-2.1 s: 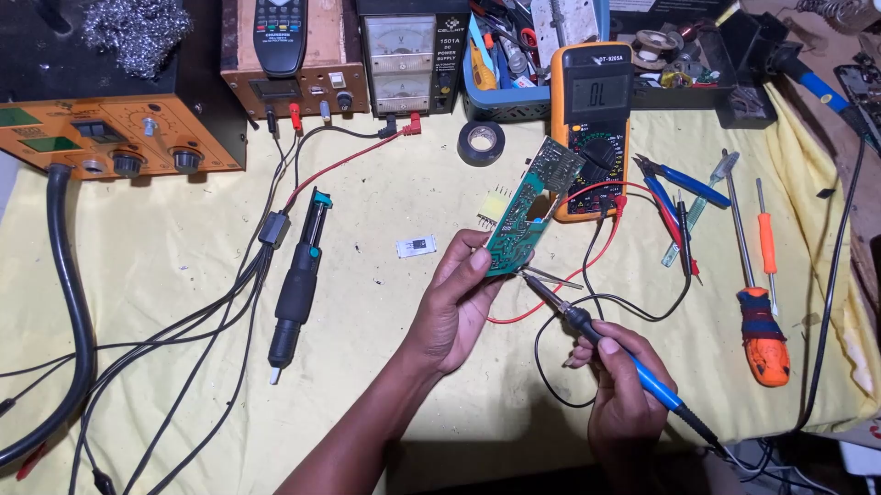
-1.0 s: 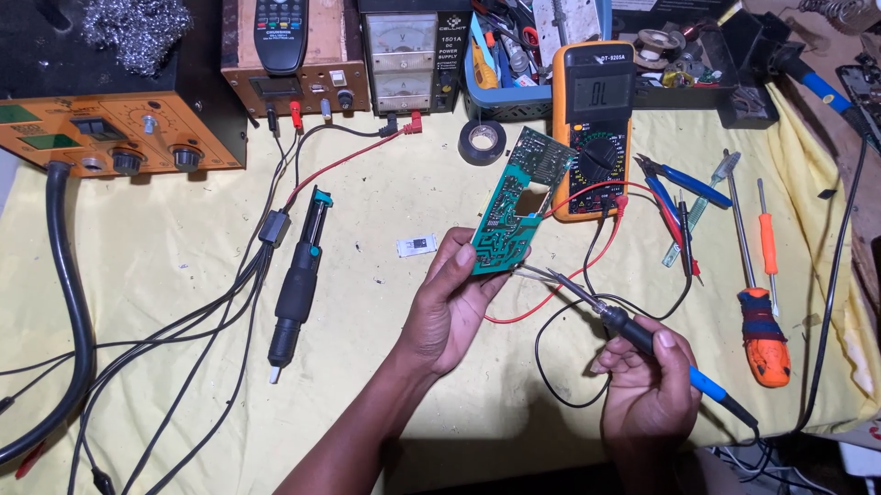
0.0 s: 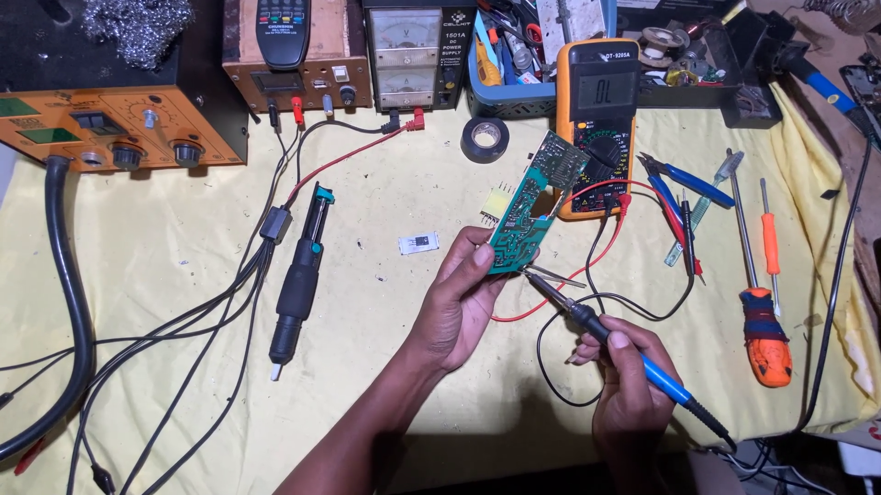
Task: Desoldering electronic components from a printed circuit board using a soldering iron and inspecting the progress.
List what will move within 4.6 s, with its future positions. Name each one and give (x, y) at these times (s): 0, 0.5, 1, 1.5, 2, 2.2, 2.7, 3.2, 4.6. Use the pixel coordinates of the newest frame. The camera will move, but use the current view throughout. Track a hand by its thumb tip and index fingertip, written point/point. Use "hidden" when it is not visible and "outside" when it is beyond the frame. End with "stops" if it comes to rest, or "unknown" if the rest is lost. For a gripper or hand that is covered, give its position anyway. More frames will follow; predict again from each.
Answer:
left hand: (490, 250)/(495, 242) (490, 251)/(495, 244) (489, 251)/(496, 242) (491, 250)/(493, 241) (491, 251)/(494, 240) (491, 250)/(495, 241) (490, 251)/(496, 243) (491, 250)/(495, 244) (465, 265)/(506, 226)
right hand: (618, 337)/(602, 318) (617, 336)/(601, 319) (617, 337)/(600, 318) (617, 337)/(599, 319) (620, 338)/(602, 319) (615, 336)/(599, 319) (619, 338)/(602, 319) (616, 336)/(600, 319) (656, 375)/(643, 341)

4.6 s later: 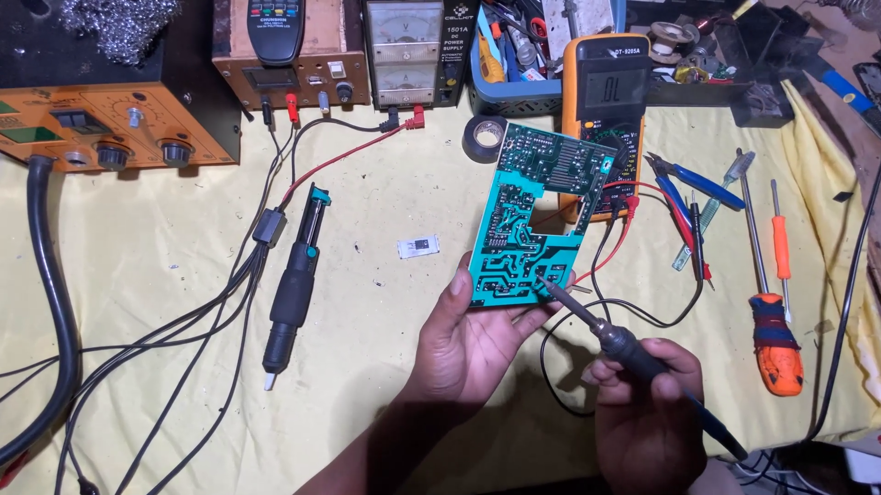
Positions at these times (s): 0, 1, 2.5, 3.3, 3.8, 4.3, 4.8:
blue and black soldering iron: (630, 356) (627, 343) (623, 343) (623, 343) (627, 344) (630, 344) (696, 332)
right hand: (665, 387)/(650, 350) (655, 371)/(644, 339) (650, 372)/(642, 340) (651, 373)/(641, 341) (655, 374)/(648, 342) (661, 377)/(650, 342) (722, 361)/(713, 331)

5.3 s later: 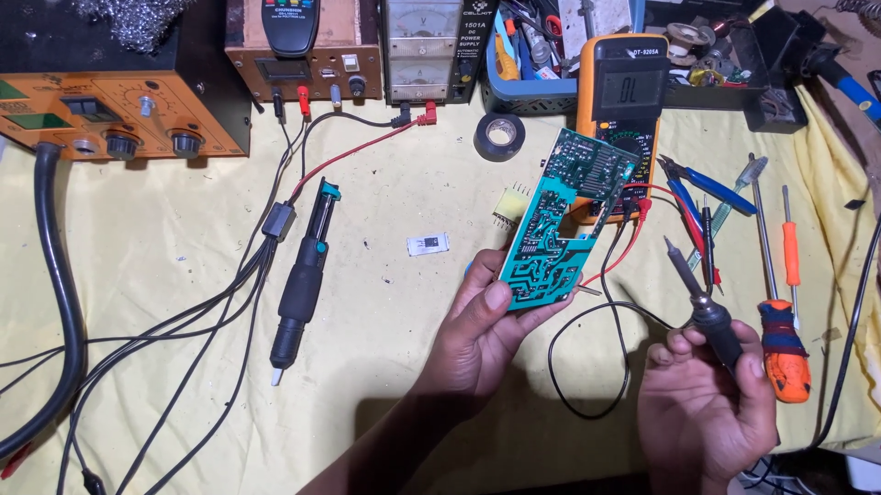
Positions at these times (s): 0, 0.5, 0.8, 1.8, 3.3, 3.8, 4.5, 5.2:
green printed circuit board: (564, 223) (568, 225) (570, 227) (500, 186) (535, 200) (543, 204) (547, 206) (556, 205)
blue and black soldering iron: (719, 337) (712, 346) (703, 351) (666, 350) (629, 345) stops
left hand: (503, 289)/(521, 265) (509, 292)/(522, 270) (511, 291)/(523, 270) (446, 242)/(464, 233) (493, 254)/(498, 243) (502, 258)/(506, 243) (507, 264)/(510, 245) (515, 266)/(514, 244)
right hand: (748, 361)/(737, 336) (742, 369)/(727, 343) (733, 376)/(717, 347) (677, 356)/(664, 331) (636, 350)/(619, 328) stops

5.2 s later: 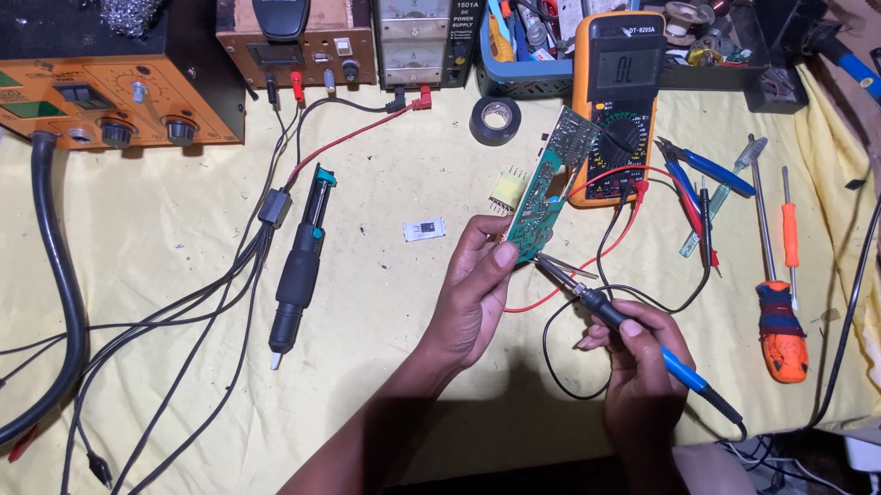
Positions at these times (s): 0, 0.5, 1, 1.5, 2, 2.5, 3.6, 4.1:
green printed circuit board: (551, 186) (545, 186) (539, 184) (529, 181) (508, 164) stops
blue and black soldering iron: (624, 326) (623, 323) (620, 320) (630, 315) (643, 317) (630, 318) stops
left hand: (510, 248)/(509, 226) (509, 244)/(511, 226) (501, 238)/(508, 225) (492, 234)/(504, 222) (471, 228)/(477, 211) (472, 230)/(480, 214) (462, 223)/(475, 207) (467, 222)/(478, 207)
right hand: (627, 330)/(613, 308) (628, 328)/(612, 308) (621, 318)/(606, 301) (634, 313)/(615, 296) (649, 316)/(630, 299) (638, 318)/(619, 303) stops

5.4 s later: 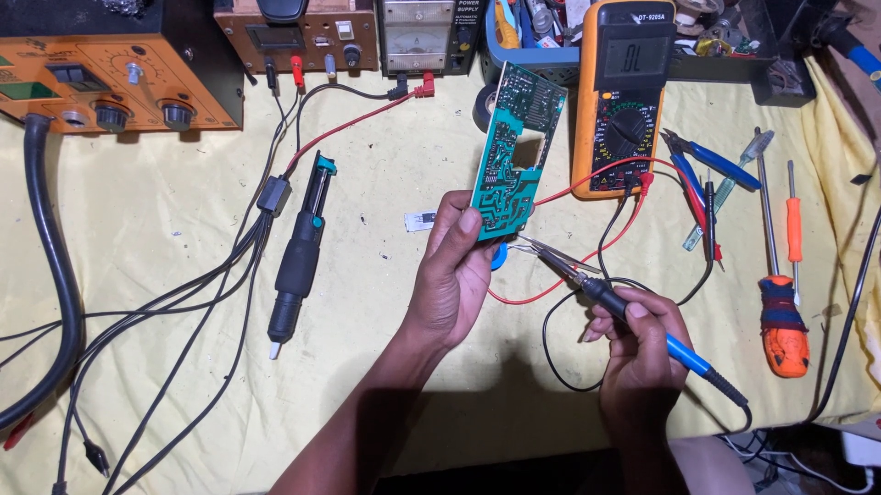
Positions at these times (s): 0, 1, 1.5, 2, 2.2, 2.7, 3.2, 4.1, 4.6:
green printed circuit board: (516, 154) (517, 155) (518, 154) (518, 154) (518, 154) (519, 155) (518, 155) (523, 159) (538, 166)
blue and black soldering iron: (625, 312) (623, 313) (623, 312) (622, 312) (623, 312) (624, 310) (626, 312) (651, 326) (604, 313)
left hand: (474, 214)/(486, 200) (474, 215)/(486, 200) (474, 214)/(485, 199) (474, 215)/(485, 200) (475, 215)/(486, 200) (475, 216)/(487, 202) (475, 216)/(487, 202) (460, 214)/(501, 177) (468, 223)/(516, 193)
right hand: (635, 313)/(616, 296) (632, 311)/(617, 298) (634, 312)/(615, 295) (634, 312)/(615, 295) (633, 311)/(616, 296) (633, 309)/(616, 294) (635, 310)/(617, 294) (679, 353)/(668, 322) (625, 337)/(620, 306)

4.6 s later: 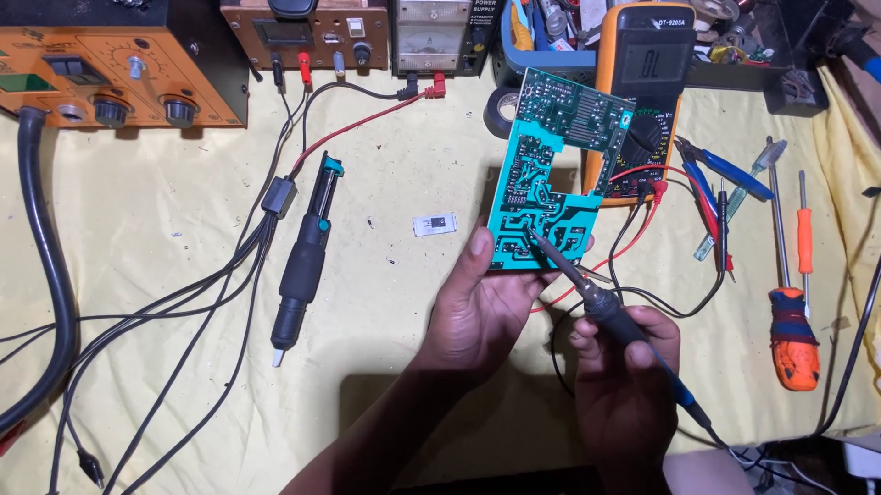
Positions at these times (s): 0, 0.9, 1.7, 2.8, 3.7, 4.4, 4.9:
green printed circuit board: (556, 173) (560, 175) (561, 175) (566, 176) (566, 176) (565, 184) (630, 226)
blue and black soldering iron: (617, 325) (616, 318) (612, 317) (618, 319) (622, 324) (706, 315) (750, 316)
left hand: (483, 231)/(530, 200) (483, 232)/(540, 206) (486, 233)/(544, 208) (485, 233)/(539, 202) (488, 234)/(543, 206) (493, 244)/(531, 201) (585, 330)/(559, 235)
right hand: (639, 350)/(633, 317) (635, 345)/(632, 315) (632, 341)/(631, 316) (637, 343)/(635, 316) (647, 345)/(634, 320) (729, 346)/(725, 320) (770, 348)/(770, 319)

